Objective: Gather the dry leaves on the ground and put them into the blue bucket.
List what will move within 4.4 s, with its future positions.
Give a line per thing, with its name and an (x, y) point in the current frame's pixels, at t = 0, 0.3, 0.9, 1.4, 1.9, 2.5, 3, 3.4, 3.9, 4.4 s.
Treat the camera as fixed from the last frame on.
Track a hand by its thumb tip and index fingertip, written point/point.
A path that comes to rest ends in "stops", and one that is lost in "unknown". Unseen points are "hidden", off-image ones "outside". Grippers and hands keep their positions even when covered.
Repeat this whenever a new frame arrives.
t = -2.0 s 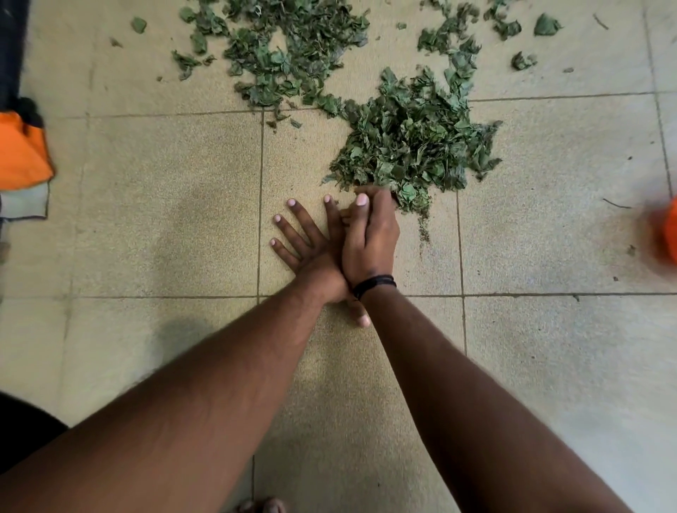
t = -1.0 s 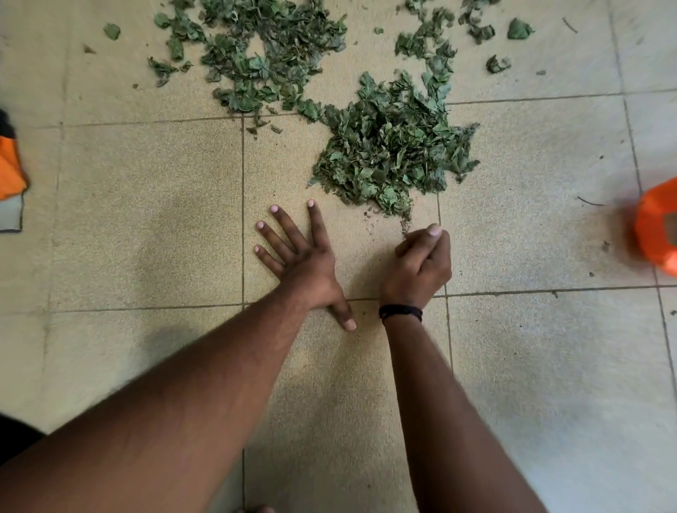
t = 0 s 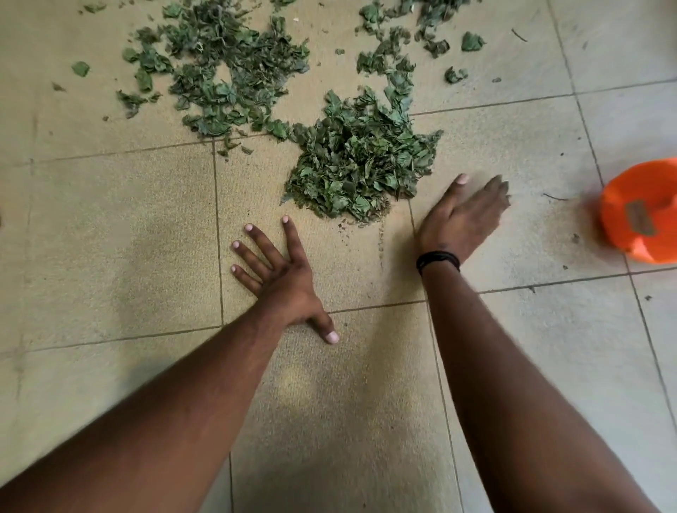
bunch of dry green leaves: (360, 157) (360, 157) (360, 157) (360, 157) (360, 157) (362, 153) (377, 161) (363, 158) (366, 143) (365, 150)
left hand: (342, 345)/(283, 224) (342, 346)/(284, 222) (340, 348)/(285, 221) (393, 377)/(320, 247) (390, 378)/(320, 248) (383, 375)/(320, 246) (384, 371)/(321, 246) (380, 371)/(319, 247) (379, 369)/(318, 247) (407, 337)/(327, 245)
right hand: (462, 182)/(491, 181) (464, 191)/(495, 177) (445, 222)/(465, 200) (534, 273)/(572, 269) (557, 265)/(598, 264) (347, 197)/(378, 151) (421, 181)/(423, 169) (388, 195)/(405, 170) (366, 175)/(357, 174) (444, 156)/(464, 135)

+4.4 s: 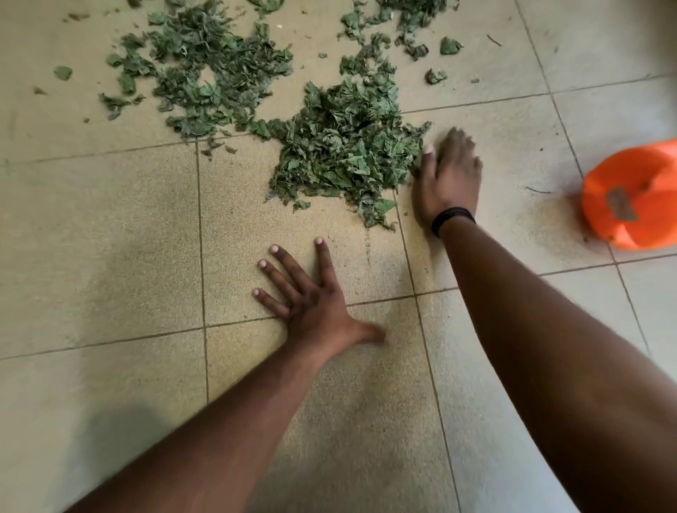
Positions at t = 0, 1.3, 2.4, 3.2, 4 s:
bunch of dry green leaves: (349, 148) (359, 160) (353, 151) (467, 11) hidden
left hand: (397, 332)/(313, 241) (332, 128)/(360, 137) (350, 160)/(342, 144) outside unknown
right hand: (427, 151)/(446, 131) (390, 154)/(379, 154) (344, 161)/(342, 155) outside unknown

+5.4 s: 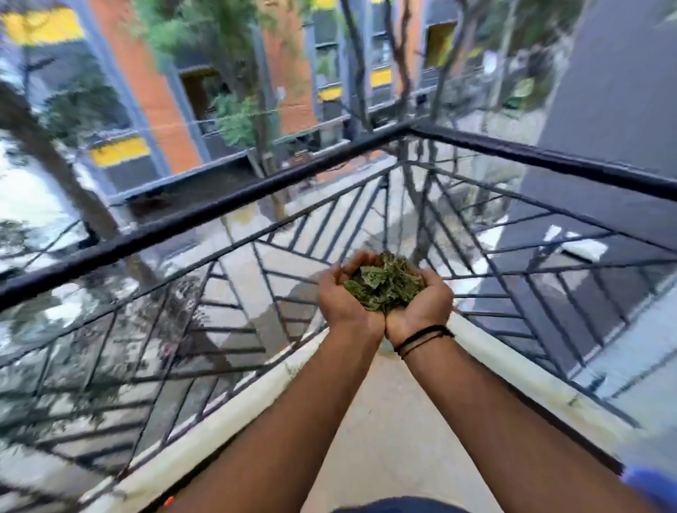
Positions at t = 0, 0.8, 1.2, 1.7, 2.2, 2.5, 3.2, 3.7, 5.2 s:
bunch of dry green leaves: (385, 283) (674, 363) outside outside outside outside stops
left hand: (351, 264)/(367, 260) outside outside outside outside outside outside outside outside
right hand: (424, 268)/(403, 258) outside outside outside outside outside outside outside outside

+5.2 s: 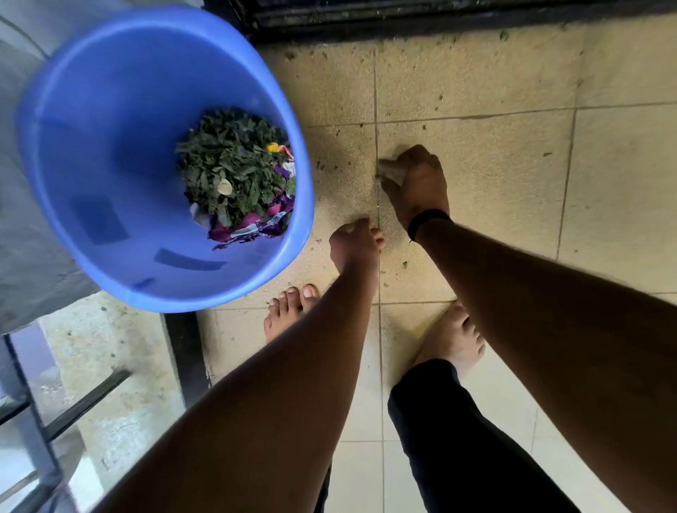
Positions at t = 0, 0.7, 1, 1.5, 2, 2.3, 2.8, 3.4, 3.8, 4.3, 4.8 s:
left hand: (370, 222)/(380, 226) (351, 219)/(393, 236) (109, 264)/(181, 265) unknown
right hand: (385, 179)/(383, 168) (397, 207)/(391, 209) (172, 253)/(140, 249) unknown

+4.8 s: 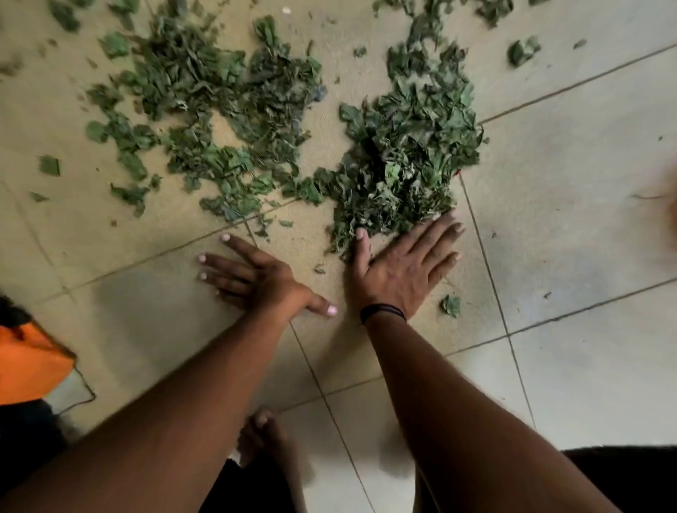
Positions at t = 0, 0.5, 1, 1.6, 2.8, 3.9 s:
pile of dry green leaves: (338, 143) (335, 148) (323, 146) (317, 147) (318, 107) (317, 108)
left hand: (336, 306)/(220, 243) (338, 307)/(223, 241) (340, 308)/(224, 240) (338, 309)/(219, 243) (325, 280)/(221, 245) unknown
right hand: (368, 228)/(440, 221) (368, 230)/(438, 219) (438, 274)/(498, 290) (338, 261)/(420, 227) (273, 209)/(285, 171) (179, 206)/(175, 223)

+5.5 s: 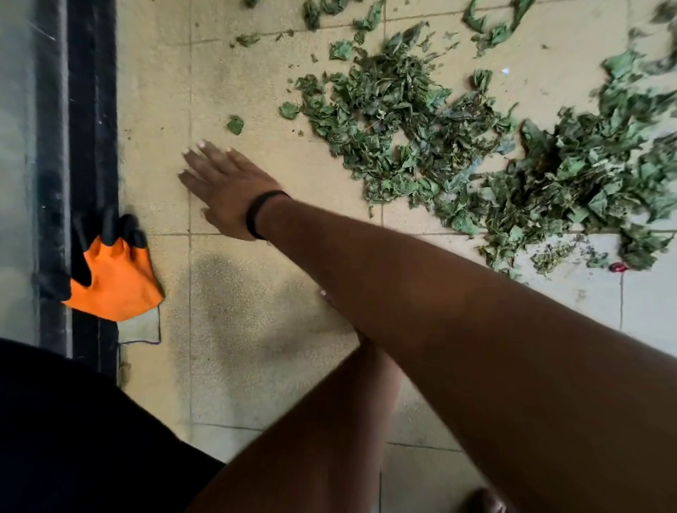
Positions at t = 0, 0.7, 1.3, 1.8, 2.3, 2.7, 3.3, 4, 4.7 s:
pile of dry green leaves: (476, 153) (502, 149) (509, 155) (518, 168) (518, 168) (527, 162) (501, 160) (488, 146) (495, 145)

